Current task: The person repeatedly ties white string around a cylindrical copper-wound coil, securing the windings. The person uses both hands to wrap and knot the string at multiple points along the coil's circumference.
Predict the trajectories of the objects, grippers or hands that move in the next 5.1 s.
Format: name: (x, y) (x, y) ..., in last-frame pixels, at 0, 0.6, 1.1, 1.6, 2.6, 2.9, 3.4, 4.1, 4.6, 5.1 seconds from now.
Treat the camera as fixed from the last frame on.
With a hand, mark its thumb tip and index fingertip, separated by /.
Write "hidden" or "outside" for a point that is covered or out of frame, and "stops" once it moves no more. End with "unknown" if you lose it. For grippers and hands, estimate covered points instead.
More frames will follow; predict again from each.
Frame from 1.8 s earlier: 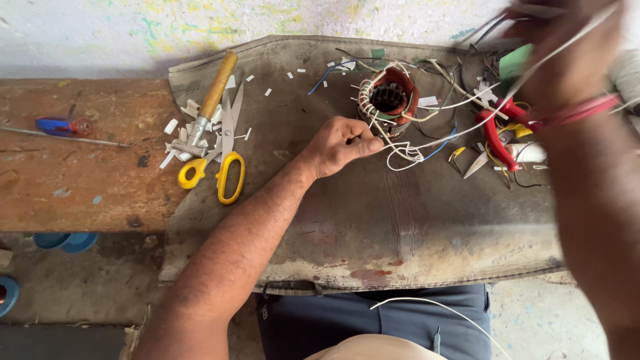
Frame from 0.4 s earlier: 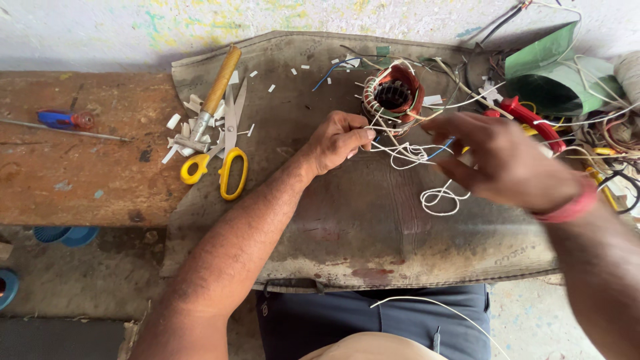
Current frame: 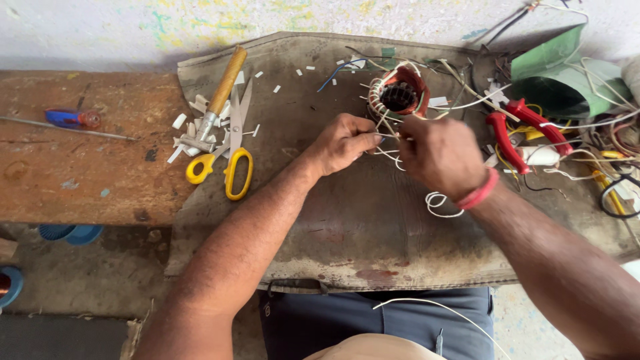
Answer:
white string: (420, 170) (429, 165) (425, 158) (413, 173) (416, 159) (411, 155) (415, 160) (424, 171) (422, 169) (421, 153)
left hand: (379, 137)/(371, 151) (370, 113)/(373, 143) (384, 134)/(388, 130) (380, 135)/(373, 143) (375, 121)/(372, 129) (378, 125)/(376, 129) (382, 129)/(380, 138) (383, 129)/(377, 137) (385, 127)/(380, 133) (391, 141)/(385, 140)
right hand: (404, 137)/(408, 138) (450, 115)/(453, 118) (389, 140)/(394, 141) (393, 159)/(402, 157) (396, 139)/(400, 150) (392, 136)/(403, 139) (376, 136)/(393, 131) (403, 106)/(393, 90) (416, 98)/(419, 93) (500, 44)/(509, 25)

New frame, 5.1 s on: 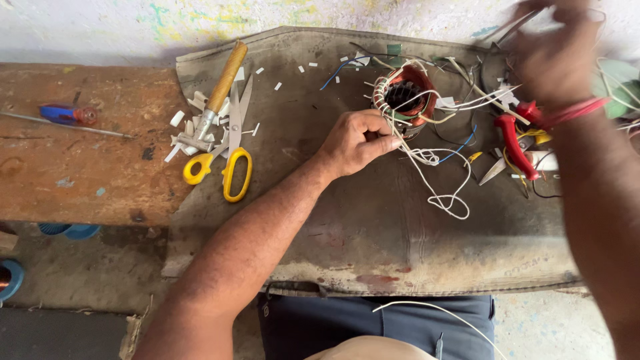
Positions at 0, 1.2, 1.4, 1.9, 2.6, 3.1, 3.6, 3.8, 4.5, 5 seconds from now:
white string: (430, 155) (421, 105) (430, 99) (422, 117) (432, 102) (419, 116) (421, 116) (425, 114) (430, 108) (431, 96)
left hand: (398, 143)/(391, 142) (392, 147)/(381, 149) (391, 147)/(380, 150) (393, 147)/(381, 149) (394, 143)/(385, 142) (397, 140)/(393, 142) (383, 118)/(391, 105) (383, 119)/(389, 106) (388, 128)/(387, 115) (388, 123)/(389, 113)
right hand: (521, 37)/(533, 16) (494, 67)/(488, 59) (556, 40)/(565, 25) (420, 99)/(416, 99) (427, 105)/(417, 90) (417, 118)/(409, 111) (431, 112)/(433, 112) (439, 109)/(440, 107) (447, 88)/(443, 97) (455, 65)/(454, 77)

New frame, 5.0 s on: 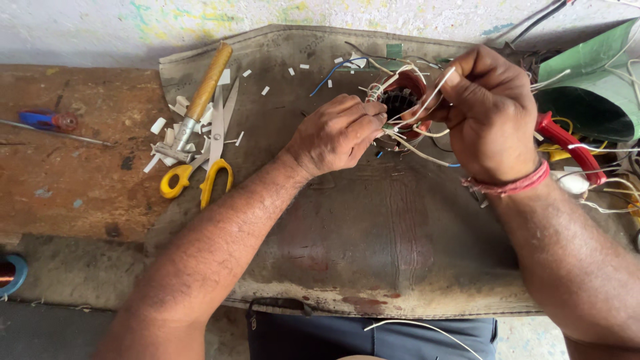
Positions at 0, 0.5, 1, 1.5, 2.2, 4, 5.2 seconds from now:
white string: (425, 105) (448, 99) (462, 96) (468, 100) (469, 97) (486, 89) (489, 90)
left hand: (380, 132)/(380, 121) (382, 131)/(387, 110) (378, 124)/(379, 118) (381, 128)/(391, 113) (380, 128)/(393, 120) (379, 126)/(378, 121) (380, 130)/(377, 124)
right hand: (452, 72)/(450, 86) (368, 138)/(377, 148) (342, 194)/(347, 194) (339, 195)/(344, 197) (336, 191)/(348, 190) (580, 3)/outside (408, 113)/(396, 104)

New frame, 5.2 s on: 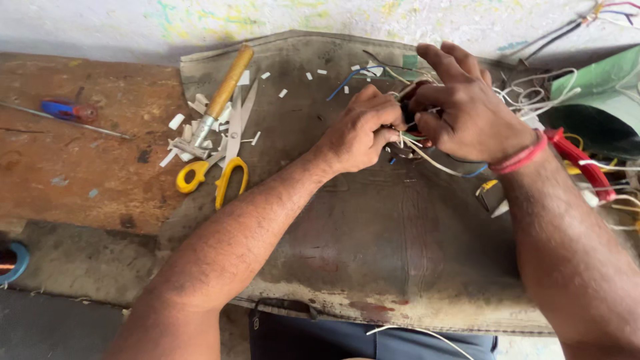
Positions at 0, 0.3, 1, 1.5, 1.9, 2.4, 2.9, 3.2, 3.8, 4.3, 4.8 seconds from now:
white string: (505, 100) (443, 93) (499, 99) (444, 96) (449, 96) (443, 111) (440, 113) (443, 108) (494, 110) (500, 112) (505, 115)
left hand: (395, 134)/(394, 129) (397, 135)/(395, 128) (399, 136)/(396, 130) (398, 135)/(398, 129) (398, 146)/(400, 128) (407, 144)/(397, 128) (409, 145)/(397, 130) (410, 146)/(395, 132) (408, 146)/(396, 129) (396, 136)/(400, 128) (400, 147)/(405, 120)
right hand: (425, 119)/(414, 110) (454, 96)/(448, 92) (423, 121)/(418, 120) (442, 88)/(454, 95) (468, 73)/(472, 95) (441, 117)/(441, 107) (442, 109)/(446, 108) (433, 74)/(429, 99) (409, 72)/(418, 93) (414, 71)/(423, 94) (418, 69)/(426, 91)

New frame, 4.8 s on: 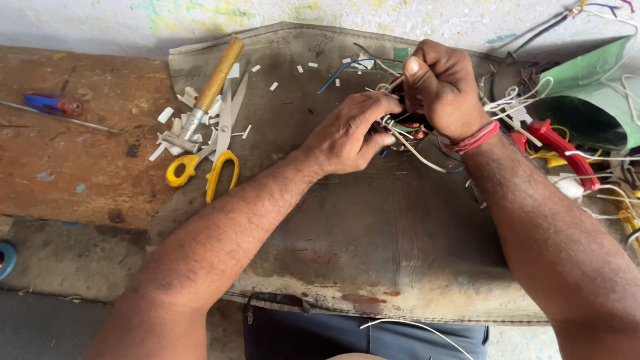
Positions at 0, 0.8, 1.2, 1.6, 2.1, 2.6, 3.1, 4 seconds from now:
white string: (493, 106) (494, 103) (490, 104) (497, 105) (492, 103) (486, 105) (489, 104) (461, 119)
left hand: (391, 140)/(395, 112) (394, 143)/(396, 113) (395, 131)/(392, 121) (398, 149)/(385, 80) (410, 153)/(393, 58) (376, 139)/(385, 92) (381, 127)/(379, 113) (381, 123)/(375, 110)
right hand: (408, 60)/(416, 82) (411, 56)/(419, 79) (408, 58)/(416, 82) (413, 60)/(420, 82) (412, 59)/(417, 84) (418, 63)/(421, 89) (420, 63)/(421, 88) (348, 179)/(356, 171)

